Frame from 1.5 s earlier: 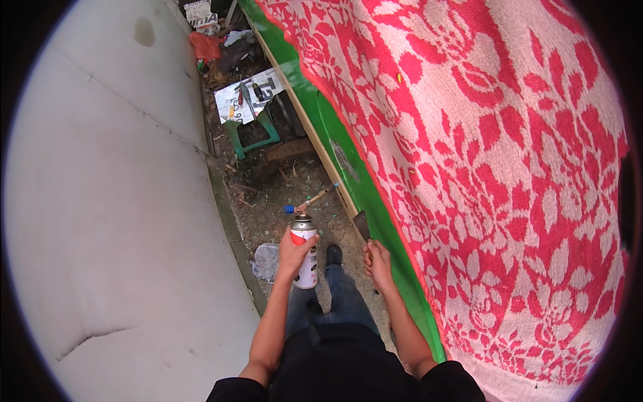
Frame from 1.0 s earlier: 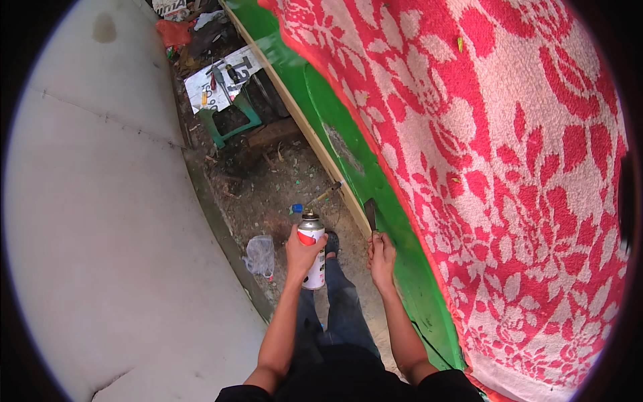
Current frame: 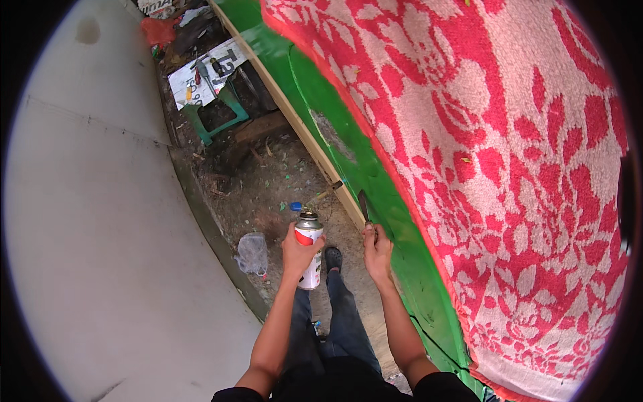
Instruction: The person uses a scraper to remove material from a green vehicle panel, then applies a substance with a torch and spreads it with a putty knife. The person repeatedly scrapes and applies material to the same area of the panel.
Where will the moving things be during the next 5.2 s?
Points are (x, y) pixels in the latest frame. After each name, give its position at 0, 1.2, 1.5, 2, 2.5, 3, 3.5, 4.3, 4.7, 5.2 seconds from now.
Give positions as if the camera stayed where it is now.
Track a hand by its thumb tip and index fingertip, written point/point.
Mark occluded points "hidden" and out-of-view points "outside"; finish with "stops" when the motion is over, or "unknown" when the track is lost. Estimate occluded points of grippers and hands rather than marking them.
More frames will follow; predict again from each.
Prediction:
butane canister torch: (308, 231) (311, 233) (309, 232) (309, 228) (309, 227) (311, 225) (292, 236) stops
wooden-handled putty knife: (364, 209) (364, 209) (363, 209) (361, 212) (360, 212) (362, 208) (356, 208) (349, 203) stops
left hand: (323, 238)/(307, 230) (326, 238)/(309, 232) (324, 236)/(308, 231) (323, 233)/(306, 225) (324, 230)/(306, 225) (327, 229)/(309, 223) (309, 237)/(292, 230) (305, 240)/(288, 232) stops
right hand: (370, 227)/(367, 235) (367, 228)/(366, 233) (366, 230)/(366, 234) (364, 231)/(364, 233) (364, 230)/(364, 237) (363, 228)/(365, 229) (352, 211)/(359, 213) (346, 208)/(354, 210) (345, 200)/(352, 203) (346, 202)/(353, 207)

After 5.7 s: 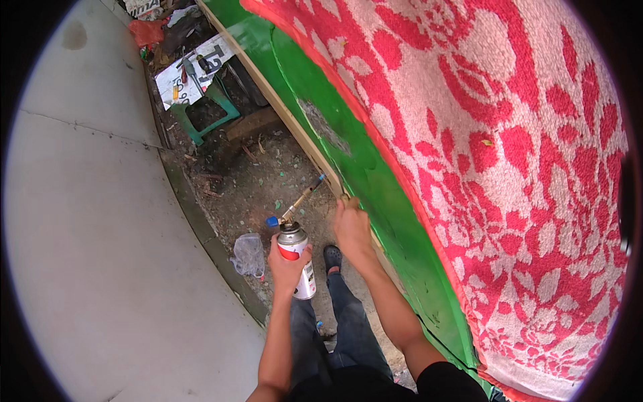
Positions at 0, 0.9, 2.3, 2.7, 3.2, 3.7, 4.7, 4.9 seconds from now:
butane canister torch: (292, 243) (286, 244) (266, 260) (265, 258) (267, 253) stops
wooden-handled putty knife: (345, 198) (348, 204) (352, 199) (355, 196) (356, 195) (356, 197) (349, 178) (349, 178)
left hand: (309, 246)/(293, 237) (302, 245)/(284, 236) (284, 260)/(263, 251) (282, 259)/(265, 250) (284, 254)/(266, 243) stops
right hand: (338, 203)/(347, 208) (348, 218)/(348, 222) (348, 211)/(350, 213) (354, 213)/(355, 215) (356, 212)/(357, 215) (353, 214)/(355, 216) (348, 199)/(350, 201) (347, 198)/(349, 200)

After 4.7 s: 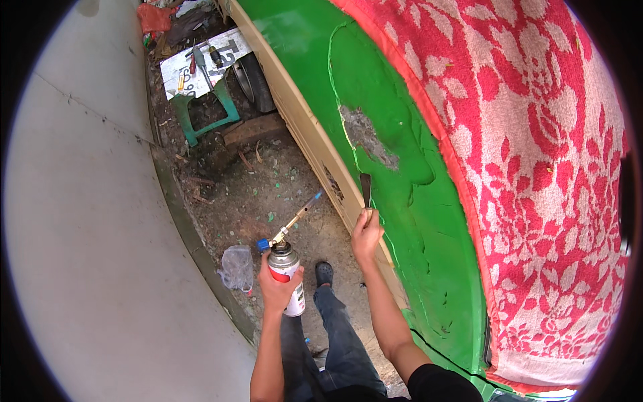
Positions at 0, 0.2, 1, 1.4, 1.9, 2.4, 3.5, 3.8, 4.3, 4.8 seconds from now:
butane canister torch: (283, 265) (282, 265) (284, 268) (286, 270) (292, 272) (301, 259) (272, 267) (281, 267) (290, 268) (299, 264)
wooden-handled putty knife: (366, 193) (366, 193) (368, 206) (368, 199) (370, 207) (367, 197) (373, 205) stops
left hand: (301, 269)/(282, 255) (300, 269)/(281, 255) (302, 272)/(284, 259) (303, 274)/(285, 259) (310, 276)/(291, 261) (319, 264)/(301, 250) (290, 269)/(272, 258) (300, 271)/(280, 257) (307, 272)/(288, 256) (316, 270)/(299, 255)
right hand: (364, 214)/(365, 217) (364, 213)/(365, 215) (364, 217)/(365, 219) (364, 219)/(367, 219) (368, 225)/(371, 224) (366, 213)/(370, 212) (367, 220)/(371, 221) (368, 217)/(371, 217) (372, 227)/(377, 227) (370, 222)/(377, 224)

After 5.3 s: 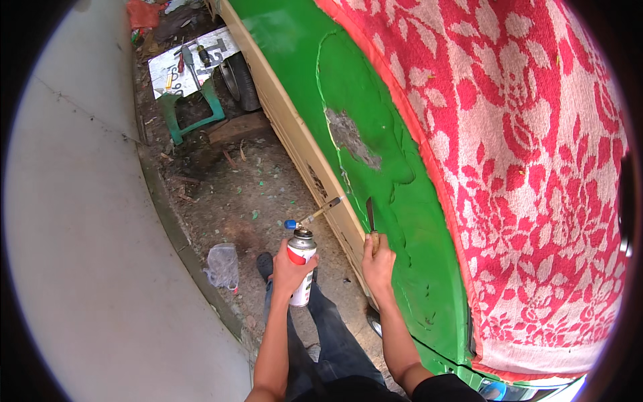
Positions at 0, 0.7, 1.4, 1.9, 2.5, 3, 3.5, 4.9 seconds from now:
butane canister torch: (301, 249) (309, 247) (314, 254) (312, 246) (303, 242) (265, 259) (286, 257) (300, 239)
wooden-handled putty knife: (371, 217) (371, 225) (374, 228) (374, 226) (360, 217) (346, 203) (347, 204) (351, 213)
left hand: (316, 256)/(300, 248) (324, 254)/(307, 245) (328, 260)/(311, 252) (327, 250)/(309, 243) (318, 245)/(300, 237) (282, 256)/(265, 251) (304, 259)/(286, 251) (315, 243)/(298, 234)
right hand: (369, 237)/(374, 237) (370, 244)/(373, 249) (374, 247)/(377, 248) (374, 246)/(376, 247) (362, 234)/(364, 236) (346, 216)/(349, 214) (347, 215)/(350, 214) (352, 226)/(354, 227)

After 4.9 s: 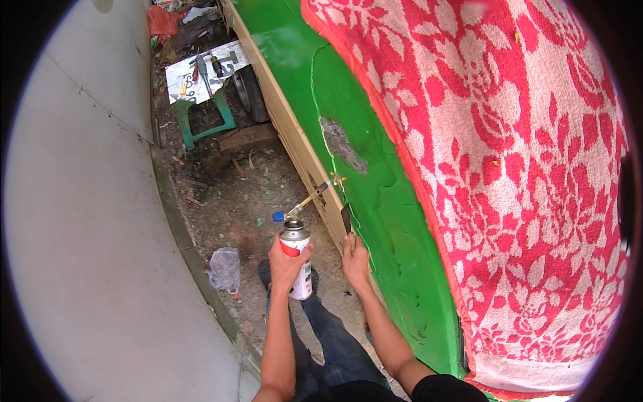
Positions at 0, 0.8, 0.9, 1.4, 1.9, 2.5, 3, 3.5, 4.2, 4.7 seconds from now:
butane canister torch: (294, 241) (273, 257) (278, 255) (272, 259) (271, 264) (293, 246) (296, 240) (299, 238) (300, 236) (303, 244)
wooden-handled putty knife: (347, 221) (343, 213) (344, 198) (335, 198) (331, 164) (356, 238) stops
left hand: (309, 246)/(293, 237) (291, 259)/(275, 250) (294, 259)/(278, 250) (290, 262)/(274, 252) (289, 266)/(273, 257) (307, 251)/(292, 242) (310, 245)/(294, 238) (314, 244)/(297, 236) (316, 242)/(299, 233) (318, 249)/(302, 243)
right hand: (347, 233)/(350, 235) (341, 225)/(345, 228) (340, 219)/(343, 222) (330, 211)/(330, 218) (327, 178)/(327, 186) (350, 250)/(352, 255) (352, 250)/(353, 257) stops

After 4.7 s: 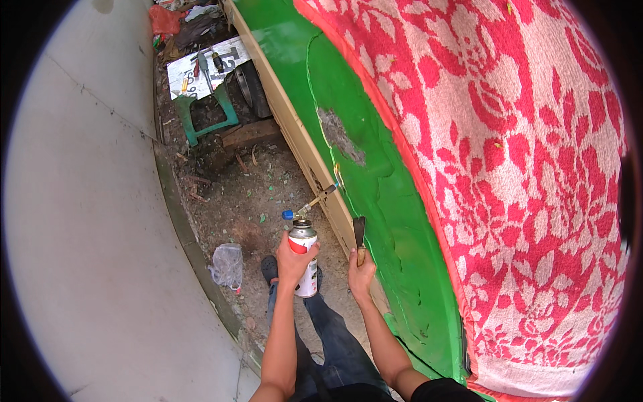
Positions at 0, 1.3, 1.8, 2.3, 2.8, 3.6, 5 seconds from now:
butane canister torch: (302, 239) (310, 248) (312, 248) (307, 239) (307, 233) (303, 227) (298, 224)
left hand: (317, 244)/(301, 238) (325, 252)/(308, 247) (326, 252)/(310, 248) (322, 241)/(309, 238) (322, 236)/(309, 232) (317, 231)/(304, 227) (313, 228)/(301, 223)

